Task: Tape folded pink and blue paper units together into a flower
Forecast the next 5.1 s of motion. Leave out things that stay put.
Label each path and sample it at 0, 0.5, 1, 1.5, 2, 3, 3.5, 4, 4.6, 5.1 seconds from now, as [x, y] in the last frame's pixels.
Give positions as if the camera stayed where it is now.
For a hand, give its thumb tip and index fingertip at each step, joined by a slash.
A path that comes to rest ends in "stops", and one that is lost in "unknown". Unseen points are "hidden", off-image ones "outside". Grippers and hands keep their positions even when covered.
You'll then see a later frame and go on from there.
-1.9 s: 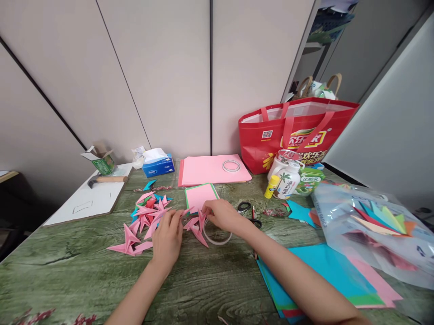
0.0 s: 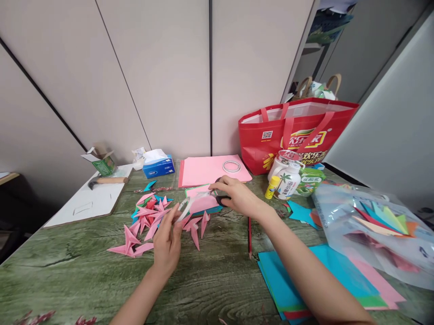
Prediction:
white tape roll: [184, 210] [192, 216] [191, 219] [188, 221] [192, 233] [194, 227] [192, 226] [192, 231] [194, 238] [195, 233]
black-handled scissors: [217, 196] [215, 190] [214, 189] [216, 211] [209, 220] [216, 215] [220, 211] [212, 219] [216, 213] [207, 209]
folded pink paper unit: [195, 234] [195, 234] [195, 234] [195, 234] [181, 255] [178, 257] stops
short white tape strip: hidden hidden hidden hidden hidden [177, 197] [169, 195] [167, 195] [171, 198] [164, 199]
left hand: [180, 223]/[180, 206] [192, 226]/[191, 202] [193, 230]/[198, 209] [190, 223]/[189, 204] [198, 230]/[193, 209] [194, 226]/[178, 198] [193, 226]/[169, 195] [194, 229]/[166, 197] [196, 232]/[168, 198] [198, 231]/[162, 199]
right hand: [225, 199]/[210, 191] [221, 199]/[208, 192] [222, 194]/[212, 186] [220, 216]/[209, 202] [213, 230]/[207, 223] [218, 224]/[214, 214] [216, 224]/[218, 205] [212, 232]/[211, 222] [218, 221]/[221, 214] [205, 216]/[202, 210]

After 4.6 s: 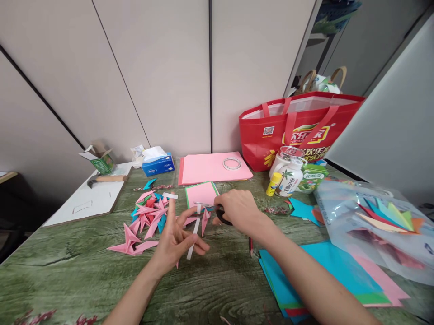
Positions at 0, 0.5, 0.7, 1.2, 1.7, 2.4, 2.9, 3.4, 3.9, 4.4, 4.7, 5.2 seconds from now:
white tape roll: [194, 237] [195, 232] [194, 234] [196, 232] [190, 227] [190, 235] [191, 238] [191, 235] [197, 244] [192, 250] [195, 247] [188, 233]
black-handled scissors: [216, 211] [206, 208] [204, 208] [204, 208] [207, 200] [210, 221] [217, 209] [197, 221] [196, 222] [196, 222] [195, 225] [209, 224]
short white tape strip: [170, 196] [163, 198] [164, 197] [160, 201] [155, 194] [148, 197] [152, 197] [153, 200] [164, 195] [176, 202] [178, 202] hidden
short white tape strip: hidden hidden hidden [179, 199] [178, 198] [174, 195] [174, 194] [170, 194] [180, 199] hidden hidden hidden
left hand: [196, 231]/[167, 197] [198, 229]/[161, 197] [199, 228]/[162, 197] [200, 230]/[160, 198] [191, 224]/[152, 193] [191, 227]/[146, 196] [194, 230]/[150, 196] [200, 234]/[151, 197] [197, 233]/[163, 196] [189, 221]/[181, 202] [190, 222]/[186, 202] [180, 212]/[175, 200]
right hand: [218, 219]/[221, 212] [205, 214]/[202, 209] [202, 216]/[200, 212] [202, 214]/[200, 210] [205, 209]/[202, 198] [211, 231]/[211, 225] [218, 225]/[219, 211] [198, 226]/[187, 222] [197, 227]/[190, 223] [191, 228]/[186, 222] [190, 229]/[186, 220] [211, 244]/[210, 225]

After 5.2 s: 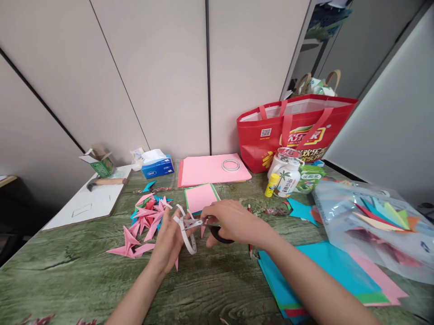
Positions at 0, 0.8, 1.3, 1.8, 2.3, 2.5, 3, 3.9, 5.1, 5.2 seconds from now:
white tape roll: [188, 235] [184, 241] [189, 238] [186, 240] [202, 226] [206, 222] [212, 221] stops
black-handled scissors: [208, 225] [204, 231] [204, 230] [204, 229] [224, 228] [237, 220] [236, 215] [236, 207] stops
folded pink paper unit: hidden hidden hidden hidden hidden hidden hidden [174, 221] [178, 209] [174, 213]
short white tape strip: hidden hidden [165, 203] [165, 203] [163, 202] [172, 201] [166, 197] [150, 199] hidden hidden
short white tape strip: hidden [184, 209] [182, 206] [183, 205] [178, 203] [183, 204] [182, 202] [199, 188] [196, 166] [200, 162]
short white tape strip: hidden hidden hidden hidden hidden hidden [197, 216] [182, 218] [179, 241] [176, 242]
short white tape strip: hidden hidden hidden hidden [167, 221] [166, 220] [167, 221] [156, 216] [152, 202] [154, 201]
left hand: [180, 214]/[175, 202] [177, 215]/[174, 201] [184, 216]/[168, 200] [182, 218]/[165, 200] [168, 212]/[166, 198] [165, 212]/[157, 196] [166, 210]/[167, 193] [158, 210]/[158, 198] [170, 212]/[155, 199] [172, 212]/[157, 199]
right hand: [211, 246]/[210, 226] [198, 256]/[191, 229] [202, 246]/[201, 226] [202, 244]/[208, 229] [223, 236]/[212, 216] [241, 218]/[226, 210] [213, 202]/[210, 204] [199, 190]/[197, 190] [195, 192]/[192, 171] [196, 190]/[195, 167]

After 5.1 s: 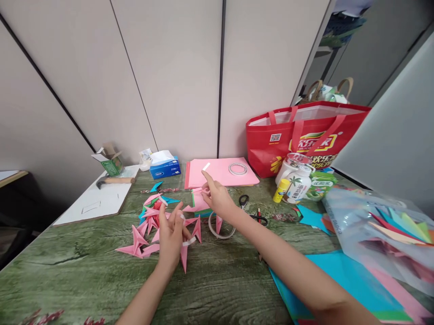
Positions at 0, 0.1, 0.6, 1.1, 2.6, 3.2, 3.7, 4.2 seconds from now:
folded pink paper unit: [189, 209] [185, 213] [193, 211] [196, 204] [191, 211] [195, 213] [196, 214] [203, 224]
short white tape strip: [206, 167] [211, 163] [208, 177] hidden [204, 210] [202, 213] stops
short white tape strip: [189, 242] [186, 242] [184, 253] [184, 246] [183, 245] [185, 246] [185, 248] hidden
short white tape strip: [163, 201] [165, 200] [170, 200] [168, 199] [172, 204] [175, 204] [175, 203] hidden
left hand: [181, 212]/[166, 199] [183, 212]/[167, 199] [192, 216]/[172, 201] [194, 218]/[171, 199] [195, 219]/[173, 206] [199, 220]/[177, 206] [199, 221]/[177, 206] [192, 229]/[169, 213]
right hand: [204, 193]/[202, 173] [206, 191]/[206, 168] [201, 216]/[206, 185] [203, 205]/[211, 187] [203, 210]/[206, 205] [201, 212]/[205, 208] [200, 215]/[204, 209] [205, 221]/[205, 216]

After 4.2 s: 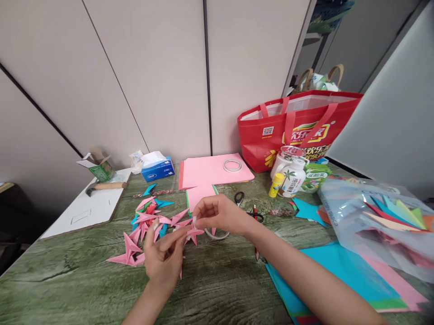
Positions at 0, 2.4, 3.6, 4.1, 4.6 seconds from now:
folded pink paper unit: [193, 230] [197, 229] [199, 229] [207, 233] hidden
short white tape strip: hidden [174, 227] [183, 232] [182, 229] [180, 226]
short white tape strip: hidden hidden [200, 252] [188, 256] [185, 255]
left hand: [184, 235]/[158, 220] [186, 230]/[169, 218] [193, 243]/[189, 222] [184, 222]/[171, 205] [180, 218]/[176, 208]
right hand: [194, 227]/[196, 221] [197, 224]/[192, 216] [202, 225]/[196, 228] [209, 223]/[198, 225] [190, 229]/[184, 227]

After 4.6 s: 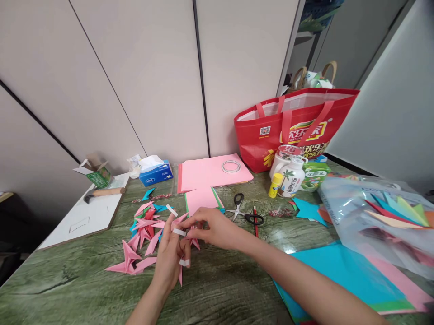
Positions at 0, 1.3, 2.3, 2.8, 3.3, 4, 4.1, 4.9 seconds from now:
folded pink paper unit: hidden [149, 224] [182, 232] [184, 230] [189, 228] [198, 232] stops
short white tape strip: [179, 232] [171, 200] [188, 188] [192, 210] [195, 233] [202, 241] stops
short white tape strip: [184, 263] [170, 252] [175, 267] [178, 267] [178, 264] [184, 269] stops
short white tape strip: [172, 210] [133, 221] [180, 211] [179, 212] [170, 211] [179, 212] stops
left hand: [178, 225]/[175, 213] [159, 225]/[144, 221] [186, 228]/[186, 215] [195, 234]/[184, 215] [192, 230]/[171, 214] [201, 237]/[178, 216] [203, 238]/[179, 216] [206, 239]/[178, 216]
right hand: [188, 235]/[183, 233] [190, 214]/[177, 201] [206, 219]/[191, 189] [205, 217]/[190, 193] [203, 235]/[207, 236] [211, 240]/[213, 240] [212, 238]/[215, 240] [209, 239]/[214, 235]

